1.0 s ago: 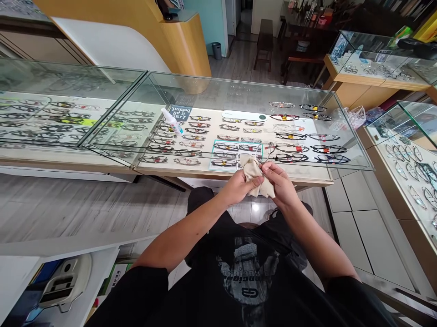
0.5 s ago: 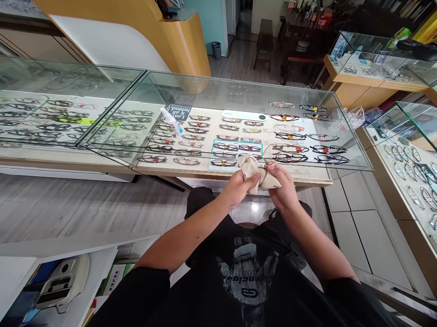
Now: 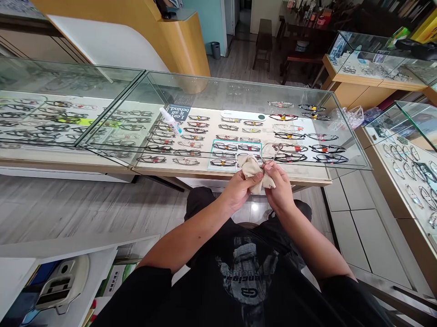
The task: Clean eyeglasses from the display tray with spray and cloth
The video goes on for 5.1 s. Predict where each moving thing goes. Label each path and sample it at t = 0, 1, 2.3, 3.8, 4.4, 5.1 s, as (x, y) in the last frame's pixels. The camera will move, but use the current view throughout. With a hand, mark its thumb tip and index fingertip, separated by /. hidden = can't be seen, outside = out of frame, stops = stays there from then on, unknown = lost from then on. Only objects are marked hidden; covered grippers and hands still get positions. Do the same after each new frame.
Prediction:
beige cleaning cloth: (256, 174) (257, 175) (243, 177) (254, 184) (254, 185) (257, 177)
left hand: (264, 175)/(262, 170) (260, 167)/(260, 177) (242, 176)/(236, 175) (258, 174)/(259, 179) (264, 180)/(264, 176) (265, 176)/(265, 172)
right hand: (265, 166)/(266, 171) (268, 166)/(268, 170) (278, 162)/(277, 166) (262, 170)/(263, 173) (262, 169)/(263, 172) (267, 166)/(266, 170)

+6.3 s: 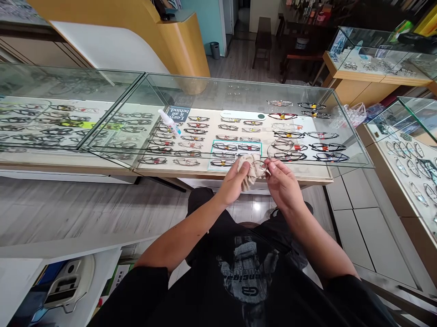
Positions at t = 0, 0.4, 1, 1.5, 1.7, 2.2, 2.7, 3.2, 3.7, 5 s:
beige cleaning cloth: (251, 170) (217, 137) (213, 137) stops
light thin-framed eyeglasses: (265, 166) (285, 155) (282, 156) (277, 156) (276, 158) (269, 163) (269, 176) (271, 176) (297, 163) (317, 113)
left hand: (249, 162)/(254, 160) (216, 122)/(217, 122) (208, 141)/(204, 125) (246, 158)/(251, 146) (245, 160)/(250, 149) (254, 170)/(263, 164) (253, 161)/(258, 153) (265, 176)/(277, 173) (255, 156)/(262, 154) (234, 136)/(234, 141)
right hand: (271, 163)/(270, 166) (288, 158)/(287, 161) (288, 156)/(287, 158) (286, 157)/(284, 156) (283, 161)/(279, 160) (271, 169)/(266, 167) (274, 186)/(269, 184) (274, 183)/(270, 181) (303, 165)/(300, 166) (327, 111)/(326, 115)

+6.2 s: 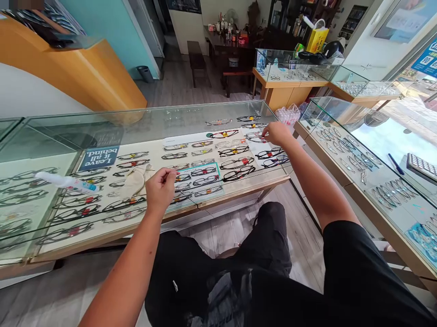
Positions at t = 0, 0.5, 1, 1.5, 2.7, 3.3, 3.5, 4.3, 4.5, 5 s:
dark thin-framed eyeglasses: (257, 137) (182, 193) (161, 243) (175, 240) (184, 232) (194, 227) (193, 226) (154, 281) (160, 276) (173, 260)
small white spray bottle: (66, 182) (66, 182) (66, 182) (66, 182) (66, 182) (66, 182) (66, 182) (64, 182) (63, 194) (144, 230)
left hand: (175, 173)/(179, 175) (190, 181)/(194, 184) (188, 224)/(194, 215) (196, 223)/(200, 218) (199, 211)/(205, 214) (184, 209)/(186, 215) (187, 209)/(189, 215) (96, 175)/(82, 178) (92, 190)/(84, 192) (119, 215)/(155, 239)
right hand: (266, 139)/(263, 136) (203, 174)/(195, 172) (203, 209)/(197, 204) (199, 221)/(203, 222) (214, 213)/(218, 215) (221, 199)/(222, 201) (221, 199)/(222, 200) (228, 223)/(232, 216) (223, 226)/(229, 216) (208, 228)/(214, 228)

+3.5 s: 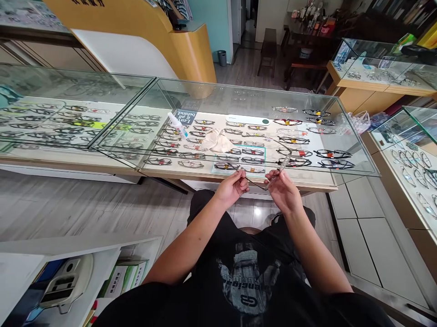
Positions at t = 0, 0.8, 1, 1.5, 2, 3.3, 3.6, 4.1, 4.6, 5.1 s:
dark thin-framed eyeglasses: (272, 178) (289, 183) (285, 185) (263, 190) (257, 196) (260, 192) (259, 194) (264, 185) (263, 184) (269, 185)
small white spray bottle: (178, 125) (174, 122) (174, 129) (220, 172) (241, 183) (244, 176) (246, 177) (246, 189) (245, 189) (172, 126)
left hand: (244, 172)/(244, 177) (190, 124)/(181, 123) (187, 133)/(183, 132) (210, 152)/(222, 182) (253, 178)/(240, 190) (260, 183)/(245, 171) (261, 185)/(246, 171) (262, 198)/(246, 181) (259, 196)/(244, 180) (183, 130)/(173, 124)
right hand: (280, 173)/(278, 175) (293, 191)/(291, 190) (288, 192)/(289, 188) (265, 191)/(267, 194) (258, 196)/(260, 200) (265, 192)/(265, 197) (263, 193)/(262, 196) (271, 183)/(266, 185) (269, 182)/(266, 184) (274, 183)/(272, 186)

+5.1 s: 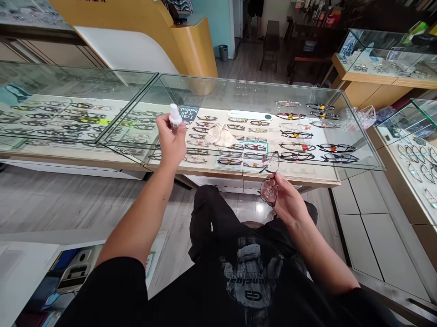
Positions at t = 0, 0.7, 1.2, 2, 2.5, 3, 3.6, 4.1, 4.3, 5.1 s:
beige cleaning cloth: (221, 135) (221, 135) (221, 135) (215, 135) (218, 142) (222, 170) (243, 174) (250, 172) (255, 173) (246, 180)
dark thin-framed eyeglasses: (271, 177) (271, 175) (269, 173) (271, 176) (269, 176) (269, 177) (265, 179) (262, 183) stops
left hand: (186, 124)/(176, 118) (186, 124)/(182, 119) (204, 137)/(199, 129) (200, 127)/(200, 134) (211, 127)/(210, 123) (237, 161)/(233, 155) (247, 161)/(241, 164) (257, 168)/(253, 168) (259, 169)/(250, 170) (258, 178)/(252, 174)
right hand: (276, 175)/(275, 178) (277, 176)/(278, 181) (275, 174)/(276, 178) (276, 177)/(276, 181) (274, 177)/(275, 181) (273, 178)/(275, 183) (269, 179)/(271, 184) (263, 181)/(263, 186) (262, 183)/(262, 189) (260, 185)/(261, 190)

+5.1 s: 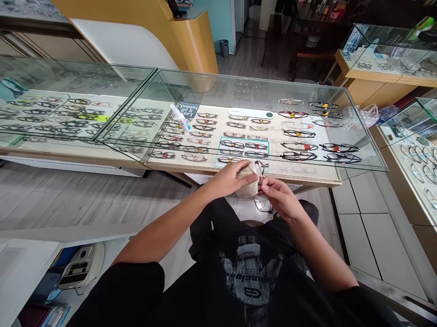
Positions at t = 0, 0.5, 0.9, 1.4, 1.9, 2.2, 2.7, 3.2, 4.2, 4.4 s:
beige cleaning cloth: (248, 181) (249, 183) (249, 186) (247, 192) (250, 180) (250, 181) (254, 178) stops
left hand: (259, 178)/(253, 174) (261, 182)/(257, 175) (257, 170)/(253, 180) (260, 183)/(255, 185) (255, 175)/(254, 173) (256, 174)/(253, 177) (258, 168)/(255, 183) (252, 167)/(255, 180) (261, 175)/(257, 179) (262, 176)/(256, 178)
right hand: (263, 186)/(262, 191) (263, 184)/(264, 190) (260, 185)/(260, 191) (260, 189)/(259, 193) (263, 182)/(262, 189) (262, 183)/(261, 189) (256, 187)/(252, 194) (258, 185)/(254, 193) (259, 182)/(258, 189) (258, 184)/(256, 192)

